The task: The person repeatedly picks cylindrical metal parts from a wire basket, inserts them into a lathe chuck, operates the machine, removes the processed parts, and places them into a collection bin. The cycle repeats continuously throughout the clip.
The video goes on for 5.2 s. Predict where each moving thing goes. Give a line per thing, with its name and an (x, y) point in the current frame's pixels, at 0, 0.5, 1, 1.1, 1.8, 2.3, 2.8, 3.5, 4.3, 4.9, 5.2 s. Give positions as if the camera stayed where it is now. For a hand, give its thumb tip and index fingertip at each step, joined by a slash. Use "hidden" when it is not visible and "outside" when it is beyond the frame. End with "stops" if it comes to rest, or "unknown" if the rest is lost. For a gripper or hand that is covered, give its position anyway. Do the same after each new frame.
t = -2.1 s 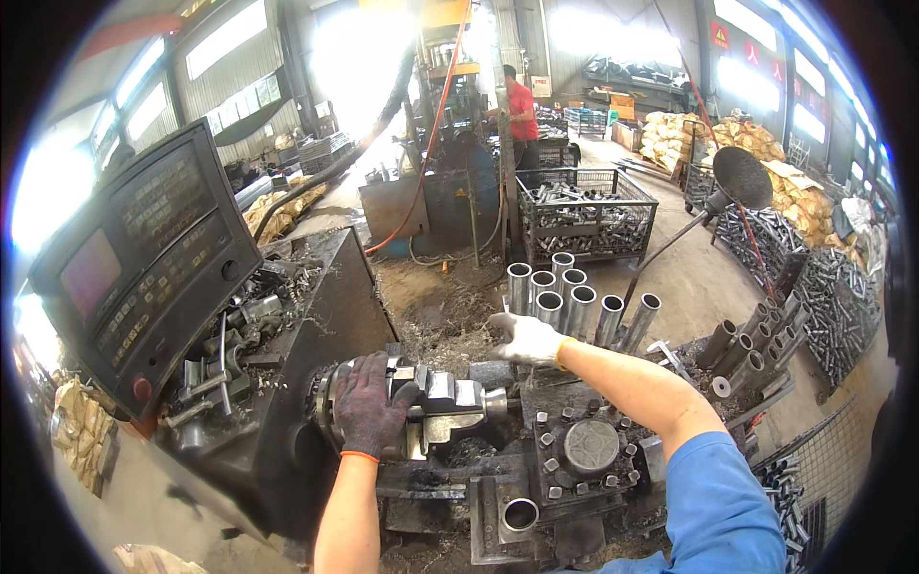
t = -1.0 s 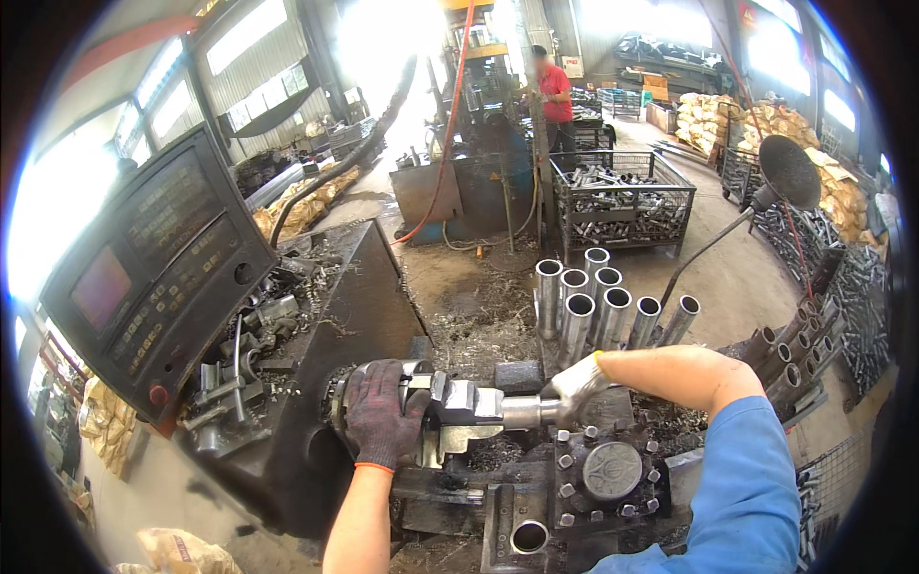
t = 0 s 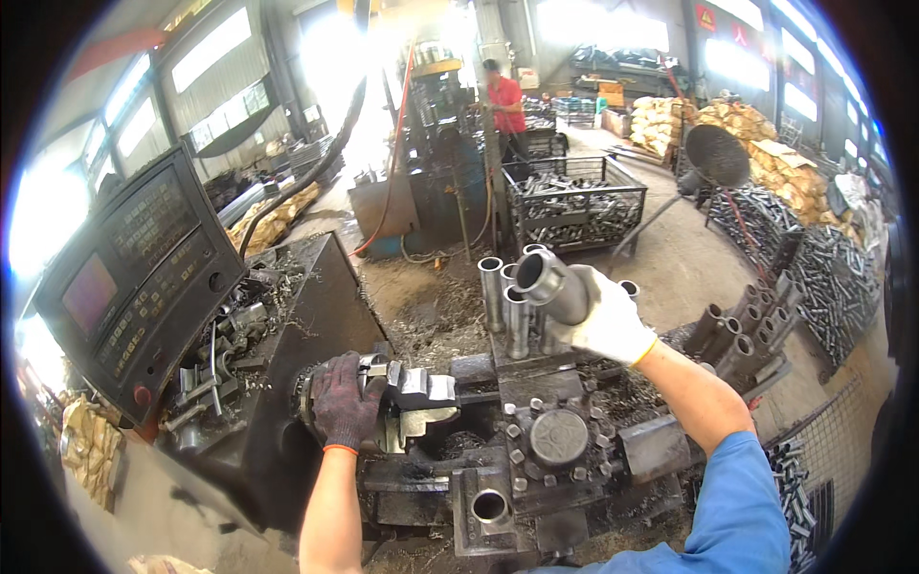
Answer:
flared steel tube: (553, 288) (464, 554) (542, 552) (570, 526) (575, 526) (575, 526) (575, 526) (575, 526) (575, 526) (557, 521) outside
flared steel tube: (490, 509) (490, 509) (490, 509) (490, 509) (403, 521) (410, 487) (488, 385) (472, 395) stops
steel half-sleeve: (569, 303) (478, 546) (470, 529) (470, 529) (464, 516) (423, 490) (486, 387) hidden hidden hidden hidden
steel half-sleeve: hidden (466, 556) (451, 568) (451, 532) (419, 512) (409, 495) hidden hidden hidden hidden hidden
left hand: (383, 381)/(349, 354) (459, 538)/(459, 524) (447, 542)/(456, 529) (478, 535)/(459, 510) (358, 491)/(406, 488) (353, 494)/(401, 462) (435, 478)/(435, 467) (301, 563)/(317, 556) (197, 431)/(164, 406) (369, 552)/(352, 534) outside
right hand: (551, 335)/(568, 279) outside/(502, 549) (529, 567)/(527, 538) (548, 544)/(552, 521) (476, 540)/(480, 527) (419, 536)/(442, 490) (521, 391)/(507, 366) (495, 412)/(499, 395) (657, 462)/(663, 441) (544, 543)/(548, 509) outside

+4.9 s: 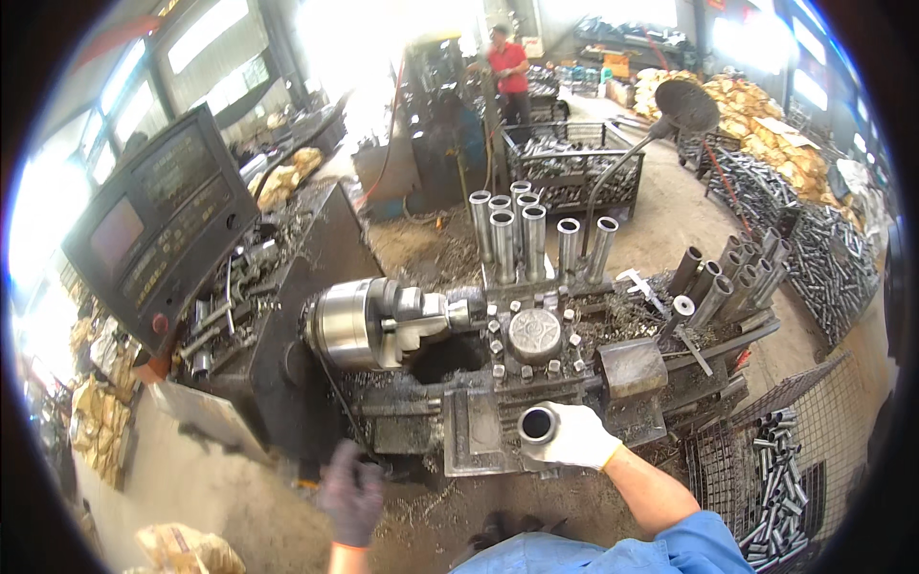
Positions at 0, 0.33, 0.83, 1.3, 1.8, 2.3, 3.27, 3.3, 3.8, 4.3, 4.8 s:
flared steel tube: (538, 429) (485, 518) hidden hidden hidden hidden hidden hidden hidden hidden hidden
left hand: (363, 469)/(348, 449) outside outside outside unknown
right hand: (528, 455)/(532, 423) (489, 546)/(489, 534) unknown

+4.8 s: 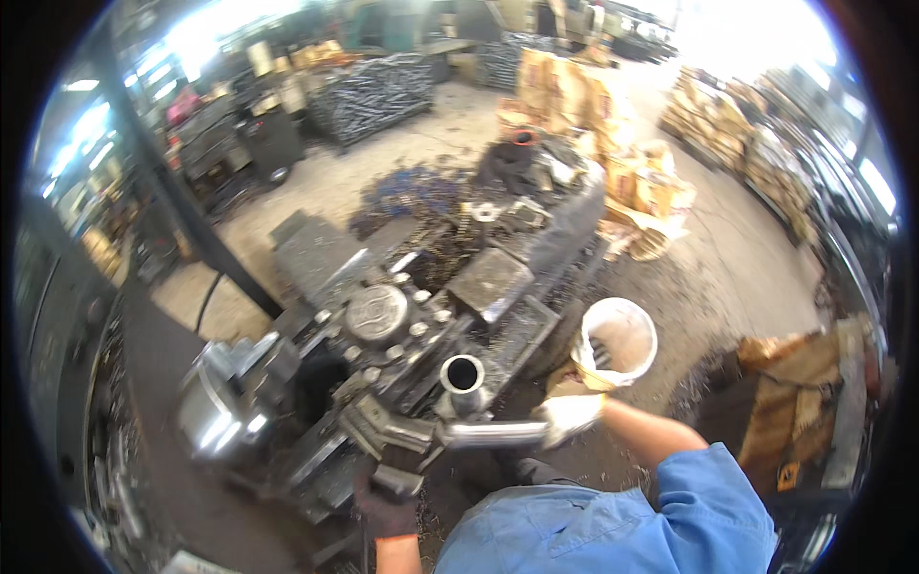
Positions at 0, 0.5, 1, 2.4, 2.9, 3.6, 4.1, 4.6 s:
flared steel tube: (462, 385) (462, 385) (369, 492) (309, 335) (295, 337) (295, 337) hidden hidden
flared steel tube: (495, 433) (527, 357) hidden (476, 394) (476, 394) (461, 409) (457, 571) outside
steel half-sleeve: (376, 425) (376, 425) (399, 426) hidden hidden hidden hidden hidden
steel half-sleeve: (401, 471) (408, 473) (374, 488) hidden hidden hidden hidden hidden
left hand: (361, 464)/(381, 445) (375, 457)/(393, 440) (350, 464)/(365, 455) outside outside (177, 418)/(136, 398) (727, 542)/(723, 540) (744, 458)/(748, 451)
right hand: (540, 444)/(542, 433) (532, 373)/(524, 351) (414, 449)/(412, 420) (334, 342)/(315, 324) (341, 331)/(310, 307) (450, 437)/(429, 431) outside outside

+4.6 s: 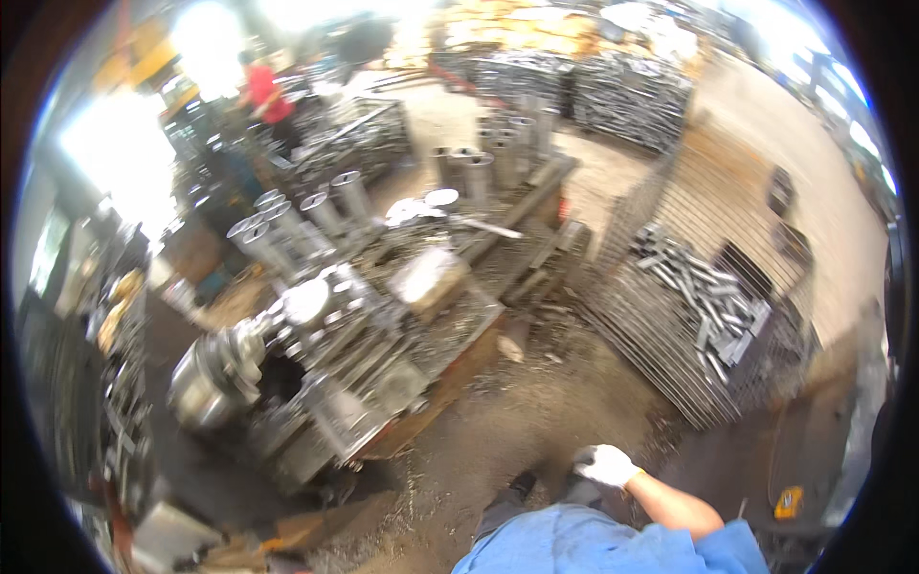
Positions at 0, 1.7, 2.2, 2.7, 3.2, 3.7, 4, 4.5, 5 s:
flared steel tube: (586, 459) (745, 318) (749, 322) hidden hidden hidden hidden hidden hidden
flared steel tube: hidden hidden hidden (730, 279) (628, 289) (411, 445) (299, 412) (303, 397) (303, 397)
flared steel tube: hidden hidden hidden (736, 296) (623, 289) (463, 369) (394, 385) (366, 374) (366, 374)
right hand: (575, 471)/(575, 458) (742, 320)/(745, 323) (758, 326)/(761, 329) (733, 297)/(736, 297) (668, 335)/(665, 330) (477, 413)/(458, 397) (391, 409)/(377, 380) (342, 323)/(329, 316) (280, 316)/(284, 317)

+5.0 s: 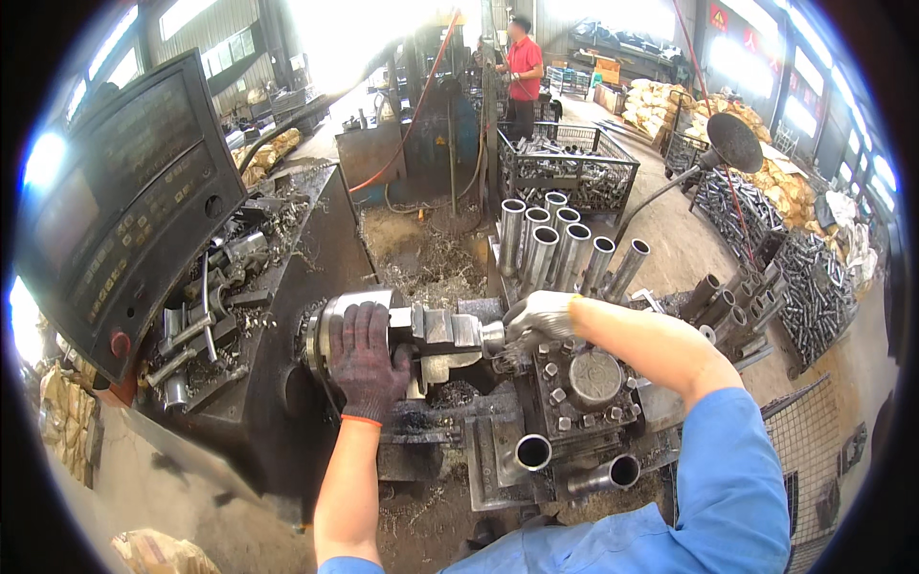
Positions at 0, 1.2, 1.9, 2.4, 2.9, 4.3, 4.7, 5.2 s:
flared steel tube: (492, 339) (509, 332) (497, 504) (520, 506) (617, 483) (601, 471) stops
flared steel tube: (605, 475) (605, 475) (605, 475) (605, 475) (570, 492) (489, 399) (498, 332) (500, 339)
steel half-sleeve: hidden (511, 332) (501, 487) (484, 475) (484, 475) (511, 391) (495, 328) (494, 334)
steel half-sleeve: hidden (515, 340) (484, 510) (458, 514) (491, 496) (512, 424) (499, 341) (497, 348)
left hand: (404, 346)/(382, 306) (391, 353)/(374, 314) (482, 497)/(478, 452) (438, 486)/(462, 485) (578, 506)/(549, 465) (474, 440)/(469, 418) (391, 472)/(370, 454) (281, 536)/(304, 539)
right hand: (517, 332)/(510, 328) (543, 348)/(532, 317) (508, 526)/(496, 501) (521, 541)/(517, 519) (595, 506)/(589, 467) (545, 428)/(512, 348) (534, 347)/(521, 321) (523, 355)/(525, 338)

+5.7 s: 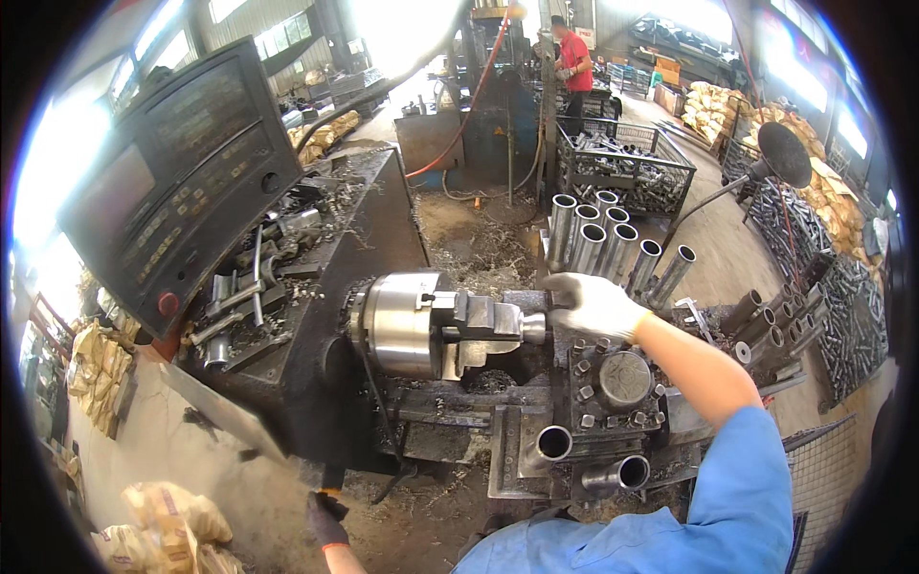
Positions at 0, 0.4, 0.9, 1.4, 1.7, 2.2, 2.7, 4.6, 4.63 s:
flared steel tube: (617, 475) (617, 475) (617, 475) (610, 471) outside hidden hidden hidden hidden
left hand: (307, 490)/(319, 496) (245, 339)/(211, 311) (292, 375)/(260, 346) outside outside unknown
right hand: (560, 324)/(555, 285) (703, 427)/(704, 413) (676, 479)/(678, 466) (592, 478)/(600, 452) outside/(482, 561) unknown

